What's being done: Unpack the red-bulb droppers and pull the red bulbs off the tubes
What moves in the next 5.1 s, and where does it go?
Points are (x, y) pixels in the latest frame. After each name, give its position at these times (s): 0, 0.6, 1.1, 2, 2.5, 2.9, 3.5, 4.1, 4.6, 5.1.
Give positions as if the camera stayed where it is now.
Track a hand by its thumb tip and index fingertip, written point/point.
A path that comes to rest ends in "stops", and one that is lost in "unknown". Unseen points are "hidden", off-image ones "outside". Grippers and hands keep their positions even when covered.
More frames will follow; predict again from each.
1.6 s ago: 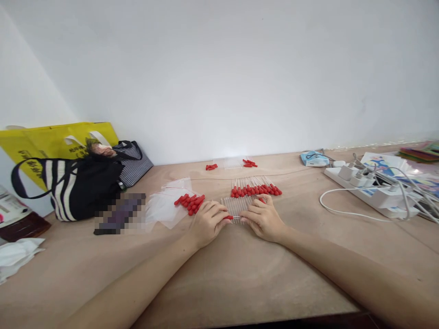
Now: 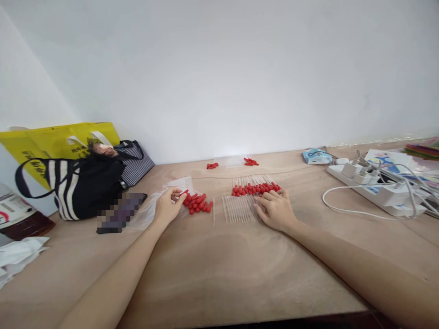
red rubber bulb: hidden hidden (266, 189) (241, 211) (240, 217) (241, 219) (274, 196) (269, 202) stops
clear glass tube: hidden hidden hidden (227, 212) (230, 218) (231, 218) (216, 196) (218, 210) stops
left hand: (186, 195)/(182, 193) (200, 202)/(201, 202) (216, 215)/(218, 216) (230, 213)/(232, 210) (229, 215)/(230, 218) (231, 217)/(232, 220) (214, 199)/(218, 195) (218, 202)/(218, 201) (217, 211)/(214, 212) (221, 215)/(221, 212)
right hand: (257, 205)/(255, 201) (262, 204)/(260, 199) (261, 191)/(263, 189) (246, 212)/(241, 210) (244, 219)/(242, 218) (246, 222)/(246, 224) (273, 197)/(273, 195) (268, 197)/(271, 200) (277, 183)/(276, 186) (267, 185)/(271, 192)

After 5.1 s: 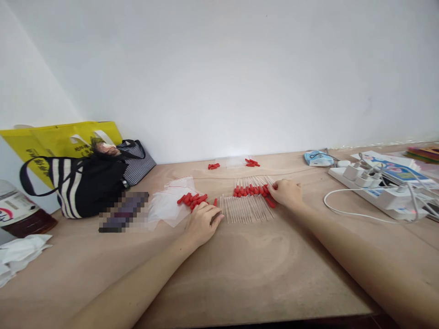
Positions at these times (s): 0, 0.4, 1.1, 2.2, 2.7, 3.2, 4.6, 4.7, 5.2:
red rubber bulb: (274, 187) (275, 188) (242, 220) (271, 201) (270, 202) hidden hidden hidden hidden
clear glass tube: hidden (266, 184) (232, 220) (222, 206) (218, 212) hidden hidden hidden hidden
red rubber bulb: hidden hidden hidden hidden hidden (268, 191) (239, 218) (240, 219) (266, 208)
clear glass tube: hidden hidden hidden hidden hidden hidden (230, 218) (231, 219) (216, 215)
left hand: (222, 215)/(223, 213) (217, 209)/(218, 203) (232, 220)/(231, 221) (223, 202)/(222, 204) (225, 201)/(223, 197) (216, 208)/(219, 207) (226, 218)/(231, 218) (226, 218)/(230, 219) (214, 214)/(217, 215)
right hand: (269, 186)/(273, 193) (268, 188)/(268, 191) (241, 225)/(240, 220) (272, 196)/(275, 200) (270, 194)/(274, 197) (264, 193)/(266, 192) (242, 221)/(239, 218) (243, 221)/(241, 220) (264, 210)/(263, 211)

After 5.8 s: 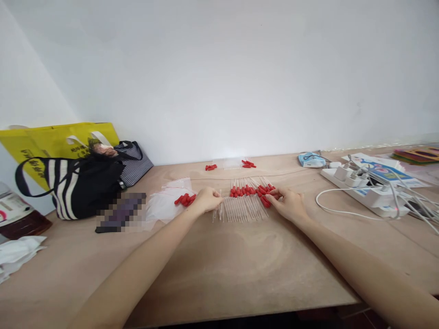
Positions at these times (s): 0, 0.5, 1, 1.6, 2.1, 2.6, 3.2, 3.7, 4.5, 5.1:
red rubber bulb: hidden hidden (272, 187) (261, 185) (239, 212) (237, 216) (240, 218) (271, 191) (272, 192) hidden
clear glass tube: hidden hidden hidden (252, 180) (228, 214) (227, 216) (230, 219) (219, 192) (220, 205) hidden
left hand: (221, 201)/(221, 204) (221, 203)/(221, 203) (213, 213)/(212, 215) (213, 213)/(213, 209) (224, 217)/(228, 214) (224, 216)/(228, 217) (220, 216)/(225, 218) (217, 198)/(219, 199) (221, 203)/(218, 194) (224, 225)/(221, 211)
right hand: (268, 195)/(269, 197) (263, 197)/(267, 198) (266, 188)/(268, 191) (260, 186)/(261, 188) (243, 214)/(242, 214) (237, 219)/(236, 218) (244, 216)/(243, 220) (269, 189)/(267, 189) (272, 190)/(274, 196) (268, 186)/(273, 191)

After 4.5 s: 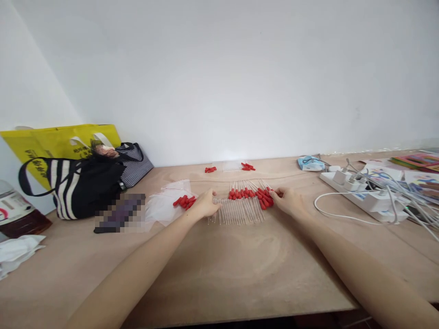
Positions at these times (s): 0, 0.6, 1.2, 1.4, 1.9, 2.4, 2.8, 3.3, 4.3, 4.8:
red rubber bulb: hidden (276, 186) (252, 199) (241, 215) (237, 221) (237, 223) (239, 224) (253, 216) (276, 193) (276, 194)
clear glass tube: hidden hidden (236, 195) (227, 216) (226, 221) (227, 223) (228, 224) (225, 216) (214, 206) hidden
left hand: (219, 205)/(217, 196) (221, 227)/(219, 213) (218, 218)/(215, 201) (221, 220)/(224, 210) (223, 221)/(225, 223) (223, 222)/(224, 225) (223, 222)/(224, 225) (217, 218)/(218, 220) (216, 210)/(214, 197) (216, 205)/(214, 200)
right hand: (271, 193)/(272, 199) (267, 189)/(272, 194) (251, 200)/(253, 201) (242, 216)/(243, 217) (240, 222)/(237, 222) (242, 224)/(239, 227) (243, 226)/(241, 228) (258, 217)/(253, 216) (274, 196)/(278, 199) (278, 191)/(282, 196)

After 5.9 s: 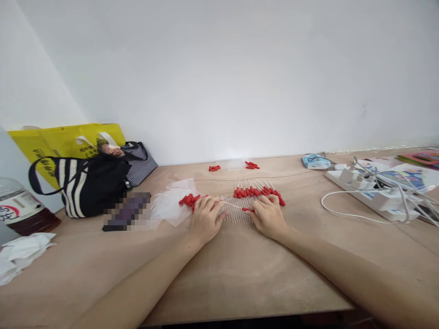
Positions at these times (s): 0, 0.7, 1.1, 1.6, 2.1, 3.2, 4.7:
red rubber bulb: (247, 209) (241, 214) (241, 216) (243, 217) (275, 185) hidden hidden
clear glass tube: (232, 205) (232, 214) (233, 216) (234, 216) (219, 197) hidden hidden
left hand: (227, 212)/(225, 207) (233, 214)/(233, 216) (233, 214)/(236, 216) (231, 214)/(235, 215) (220, 197)/(221, 197) (219, 209)/(218, 206) (232, 215)/(235, 209)
right hand: (248, 210)/(252, 213) (243, 215)/(242, 214) (247, 216)/(244, 218) (248, 217)/(247, 219) (273, 188)/(272, 189) (280, 188)/(282, 194) (242, 213)/(240, 210)

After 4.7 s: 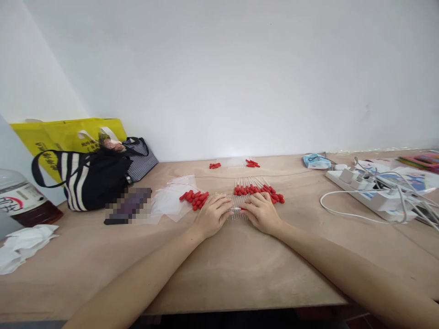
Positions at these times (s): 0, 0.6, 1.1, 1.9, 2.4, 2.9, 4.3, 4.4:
red rubber bulb: (243, 209) (240, 213) (254, 208) (279, 188) hidden hidden hidden hidden
clear glass tube: (233, 209) (231, 212) (224, 210) (229, 203) hidden hidden hidden hidden
red-bulb glass dropper: hidden hidden hidden hidden hidden (276, 188) (238, 213) (238, 214)
left hand: (231, 212)/(234, 206) (231, 213)/(234, 214) (223, 211)/(226, 211) (230, 202)/(229, 196) (219, 202)/(218, 199) (216, 206)/(218, 204) (233, 213)/(232, 215) (233, 213)/(231, 216)
right hand: (242, 210)/(239, 208) (239, 214)/(240, 213) (252, 207)/(250, 207) (271, 188)/(275, 191) (274, 187)/(278, 192) (270, 184)/(275, 188) (243, 215)/(243, 214) (244, 216)/(244, 215)

